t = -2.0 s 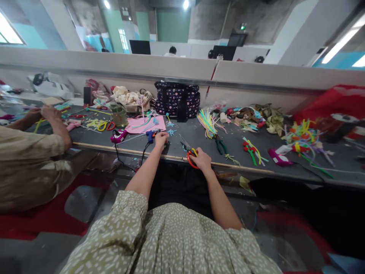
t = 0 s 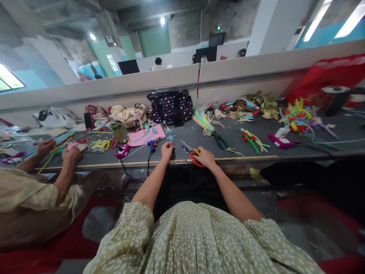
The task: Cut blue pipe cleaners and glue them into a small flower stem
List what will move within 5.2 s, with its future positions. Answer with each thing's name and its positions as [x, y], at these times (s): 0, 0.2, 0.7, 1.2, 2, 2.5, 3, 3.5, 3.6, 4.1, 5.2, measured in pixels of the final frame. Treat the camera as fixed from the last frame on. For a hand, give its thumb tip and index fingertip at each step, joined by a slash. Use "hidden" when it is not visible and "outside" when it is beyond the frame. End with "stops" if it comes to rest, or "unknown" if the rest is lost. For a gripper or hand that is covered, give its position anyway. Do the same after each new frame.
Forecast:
tiny blue pipe cleaner piece: [172, 143] [181, 147] [184, 148] [178, 145] stops
left hand: [174, 147]/[176, 143] [180, 147]/[180, 148] [185, 147]/[182, 150] [179, 141]/[177, 142] [177, 142]/[175, 144] stops

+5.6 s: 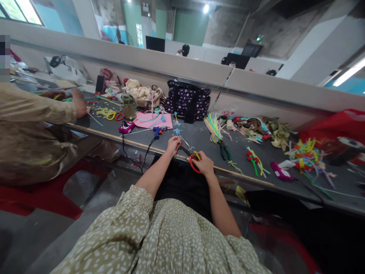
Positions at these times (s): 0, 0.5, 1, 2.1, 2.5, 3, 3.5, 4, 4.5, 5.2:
red and yellow scissors: [192, 157] [192, 156] [192, 157] [192, 156] [193, 156] [194, 155] [193, 156] [193, 156] [195, 153] [198, 152]
left hand: [182, 137]/[179, 139] [182, 138]/[180, 139] [182, 137]/[180, 139] [183, 138]/[180, 139] [183, 138]/[180, 139] [182, 137]/[179, 139] [182, 137]/[179, 138] [183, 137]/[181, 137] [181, 140]/[186, 132] [183, 148]/[184, 148]
right hand: [192, 159]/[196, 157] [192, 158]/[196, 157] [192, 158]/[196, 157] [191, 158]/[196, 157] [192, 158]/[197, 156] [191, 158]/[198, 156] [191, 159]/[197, 157] [192, 158]/[198, 156] [193, 155]/[199, 154] [196, 152]/[201, 154]

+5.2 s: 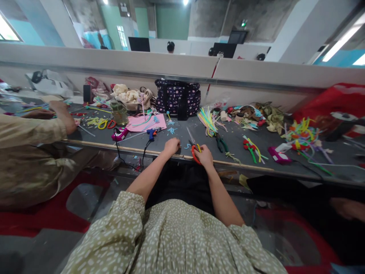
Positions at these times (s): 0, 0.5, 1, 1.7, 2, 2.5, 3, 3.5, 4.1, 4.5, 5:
red and yellow scissors: [194, 148] [194, 148] [191, 151] [189, 154] stops
left hand: [179, 147]/[180, 147] [181, 138]/[180, 140] [178, 137]/[176, 138] [178, 137]/[176, 139] stops
right hand: [192, 150]/[198, 150] [191, 150]/[198, 151] [188, 155]/[196, 151] stops

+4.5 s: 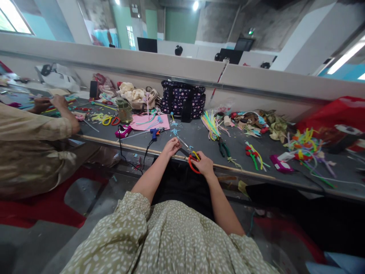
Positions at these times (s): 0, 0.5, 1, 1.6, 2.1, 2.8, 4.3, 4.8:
red and yellow scissors: [192, 157] [191, 157] [191, 157] [191, 157] [192, 155] [199, 146] [204, 133] [207, 131]
tiny blue pipe cleaner piece: [179, 141] [178, 141] [178, 141] [178, 141] [179, 141] [173, 131] [178, 121] hidden
left hand: [180, 139]/[176, 141] [180, 139]/[176, 141] [180, 139]/[176, 141] [180, 139]/[176, 141] [180, 140]/[177, 140] [172, 133]/[172, 134] [177, 122]/[178, 122] [193, 140]/[194, 140]
right hand: [191, 159]/[195, 156] [189, 159]/[194, 156] [189, 159]/[194, 157] [189, 159]/[194, 156] [191, 156]/[195, 154] [199, 147]/[203, 145] [202, 133]/[204, 133] [204, 130]/[205, 131]

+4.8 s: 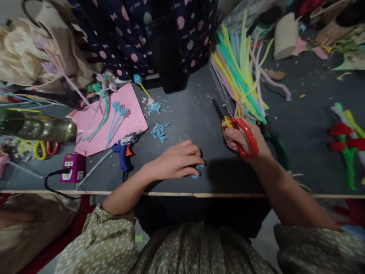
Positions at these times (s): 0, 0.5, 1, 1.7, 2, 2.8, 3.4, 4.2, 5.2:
red and yellow scissors: [234, 129] [233, 128] [227, 114] [228, 112] [221, 118] [207, 129] [206, 129] [206, 129] [209, 129]
short blue pipe cleaner strand: [198, 170] [193, 140] [193, 138] [190, 136] [189, 136] [193, 137] stops
left hand: [200, 174]/[203, 167] [191, 144]/[194, 142] [189, 142]/[192, 142] [184, 132]/[181, 134] [184, 132]/[181, 133] [198, 146]/[191, 142] [195, 144]/[195, 143] [195, 144]/[193, 144] [195, 142]/[191, 144]
right hand: [225, 131]/[226, 127] [225, 129]/[226, 127] [217, 115]/[219, 119] [219, 114]/[221, 117] [208, 126]/[211, 119] [195, 142]/[208, 128] [196, 142]/[207, 129] [196, 144]/[207, 130] [197, 142]/[209, 128]

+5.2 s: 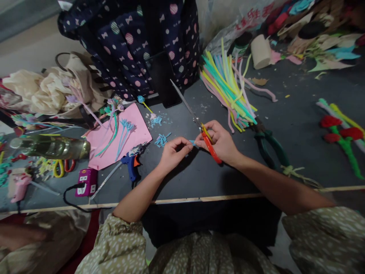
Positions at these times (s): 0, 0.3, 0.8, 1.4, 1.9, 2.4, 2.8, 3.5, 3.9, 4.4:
red and yellow scissors: [205, 133] [205, 132] [203, 135] [219, 134] [210, 137] [208, 138] [202, 142] [202, 141] [214, 138] [204, 141]
short blue pipe cleaner strand: [193, 142] [192, 142] [193, 145] [181, 141] [178, 143] [184, 145] [194, 145] [195, 146] [182, 142] [176, 138]
left hand: [194, 146]/[192, 149] [195, 147]/[192, 150] [194, 146]/[192, 148] [173, 135]/[174, 132] [166, 133]/[168, 127] [183, 142]/[186, 140] [193, 149]/[197, 147] [193, 150]/[198, 148] [179, 137]/[180, 132] [170, 130]/[173, 129]
right hand: [195, 146]/[205, 133] [196, 146]/[205, 133] [196, 147]/[205, 132] [207, 141]/[216, 134] [208, 143]/[210, 132] [198, 144]/[209, 134] [195, 149]/[204, 137] [194, 148]/[203, 136] [203, 143]/[210, 133] [205, 146]/[201, 129]

